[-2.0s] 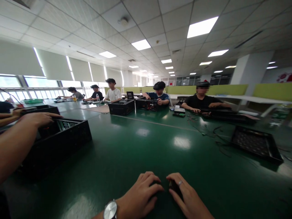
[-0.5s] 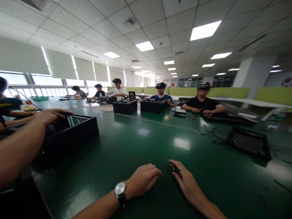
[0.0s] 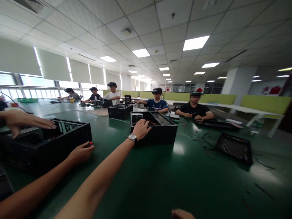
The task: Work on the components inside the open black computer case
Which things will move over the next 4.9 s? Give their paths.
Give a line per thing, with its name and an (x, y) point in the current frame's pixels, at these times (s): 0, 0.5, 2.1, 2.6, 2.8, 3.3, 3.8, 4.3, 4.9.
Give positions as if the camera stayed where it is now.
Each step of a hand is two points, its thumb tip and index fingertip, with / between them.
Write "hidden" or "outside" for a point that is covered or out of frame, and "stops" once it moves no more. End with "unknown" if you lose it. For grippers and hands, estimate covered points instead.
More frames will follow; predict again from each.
small square CPU chip: (183, 182) (216, 191) hidden hidden hidden hidden (163, 172) (163, 175) (166, 174)
large open black computer case with drive bays: (154, 127) (160, 155) (127, 192) (134, 166) (121, 156) (73, 149) stops
left hand: (151, 130)/(149, 125) (159, 158)/(150, 159) (152, 212)/(163, 184) (107, 193)/(130, 184) (79, 199)/(96, 185) (135, 192)/(146, 189) (151, 177)/(156, 177) (151, 184)/(156, 185) (150, 167)/(153, 162)

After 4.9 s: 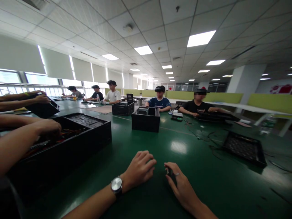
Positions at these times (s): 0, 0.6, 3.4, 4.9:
small square CPU chip: (170, 173) (178, 168) hidden outside
open black computer case with dark fan: (146, 119) (143, 124) (108, 190) (43, 149)
open black computer case with teal fan: (123, 109) (123, 109) (123, 109) (155, 143)
left hand: (153, 165)/(156, 160) (149, 126)/(145, 125) (118, 218)/(145, 197) (164, 145)/(156, 147)
right hand: (168, 176)/(164, 165) (177, 171)/(175, 161) (178, 169)/(177, 164) outside/(239, 201)

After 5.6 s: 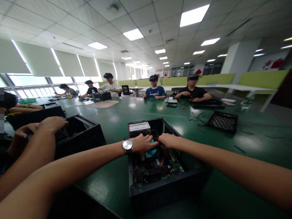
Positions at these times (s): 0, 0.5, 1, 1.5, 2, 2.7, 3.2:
open black computer case with teal fan: (162, 163) (162, 163) (162, 163) (158, 153) (133, 132) (116, 124) (116, 124)
teal CPU cooler fan: (151, 148) (150, 148) (149, 148) (116, 119) stops
left hand: (142, 160)/(157, 144) (143, 160)/(157, 142) (146, 159)/(159, 141) (154, 192)/(165, 188) (124, 150)/(136, 138) (138, 168)/(147, 162) (143, 169)/(151, 164)
right hand: (163, 148)/(161, 146) (156, 152)/(156, 147) (162, 148)/(159, 145) unknown

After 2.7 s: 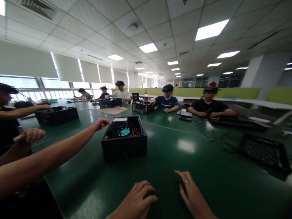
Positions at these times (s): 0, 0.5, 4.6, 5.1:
open black computer case with blue fan: (143, 107) (143, 107) (166, 124) (170, 143)
left hand: (146, 207)/(159, 200) (151, 208)/(163, 202) (164, 124)/(163, 120) (176, 143)/(166, 144)
right hand: (179, 186)/(174, 171) outside/(184, 217) unknown

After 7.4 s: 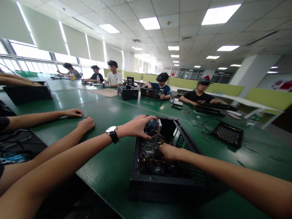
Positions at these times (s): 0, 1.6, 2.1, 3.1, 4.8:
large open black computer case with drive bays: (151, 93) (151, 93) (151, 93) (179, 136) (179, 188)
open black computer case with blue fan: (167, 161) (144, 137) (78, 119) stops
round blue CPU cooler fan: (151, 127) (133, 128) hidden hidden hidden
left hand: (151, 139)/(157, 119) (137, 145)/(152, 135) (150, 133)/(156, 125) (184, 142)/(172, 145) (159, 165)/(164, 146)
right hand: (156, 158)/(156, 154) (179, 131)/(177, 130) (159, 136)/(158, 137) unknown

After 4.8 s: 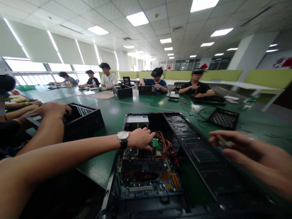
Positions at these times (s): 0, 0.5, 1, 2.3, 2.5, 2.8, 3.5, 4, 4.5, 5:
small square CPU chip: hidden hidden hidden hidden (221, 147) (173, 142) (173, 144) (172, 145) hidden hidden
large open black computer case with drive bays: (169, 170) (140, 132) (127, 113) (80, 123) stops
open black computer case with dark fan: (147, 89) (147, 89) (147, 89) (170, 105) (172, 121) (166, 160) (166, 160) (166, 160) (164, 155) (132, 113)
dark round CPU cooler fan: hidden hidden hidden hidden (164, 117) (159, 140) (150, 138) (157, 138) (150, 137) (150, 137)

